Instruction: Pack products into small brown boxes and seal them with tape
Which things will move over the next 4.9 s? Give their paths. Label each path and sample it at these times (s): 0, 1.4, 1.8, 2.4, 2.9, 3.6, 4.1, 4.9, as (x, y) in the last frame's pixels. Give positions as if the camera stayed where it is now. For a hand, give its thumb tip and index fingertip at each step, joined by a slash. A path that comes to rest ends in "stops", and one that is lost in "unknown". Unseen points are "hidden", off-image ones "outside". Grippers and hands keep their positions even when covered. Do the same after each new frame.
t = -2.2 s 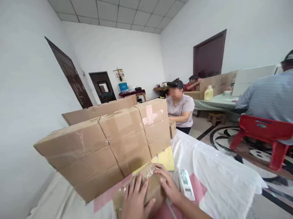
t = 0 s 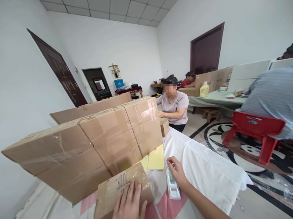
left hand: (135, 199)/(138, 184) (175, 185)/(171, 190) (174, 180)/(173, 188) unknown
right hand: (168, 161)/(167, 164) (168, 161)/(166, 171) stops

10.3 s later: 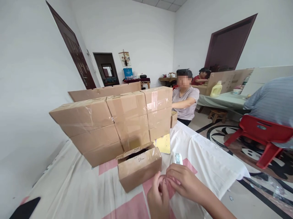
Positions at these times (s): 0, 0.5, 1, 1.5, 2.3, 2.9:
strip of clear tape: (164, 178) (150, 158) (145, 153) stops
left hand: (162, 180)/(159, 172) (145, 160)/(141, 149) (145, 165)/(142, 152) (143, 167)/(145, 149) (142, 168)/(147, 154) (141, 169)/(147, 155)
right hand: (169, 176)/(168, 181) (158, 155)/(157, 158) (148, 149)/(148, 152) (145, 148)/(146, 151) (143, 148)/(144, 151) (145, 145)/(145, 147)

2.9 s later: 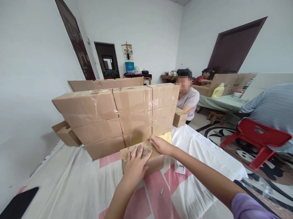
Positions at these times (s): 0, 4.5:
small brown cardboard box with printed flaps: (143, 158) (189, 130)
left hand: (144, 165)/(151, 152) (55, 135)/(54, 138)
right hand: (150, 142)/(149, 143) (57, 159)/(60, 147)

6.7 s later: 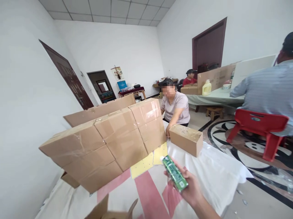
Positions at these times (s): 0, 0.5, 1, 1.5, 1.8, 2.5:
green drink carton with white cap: (174, 173) (184, 164) (148, 187) outside outside outside
right hand: (181, 175)/(170, 159) (191, 166)/(182, 144) (149, 205)/(142, 164) outside outside (147, 199)/(141, 190)

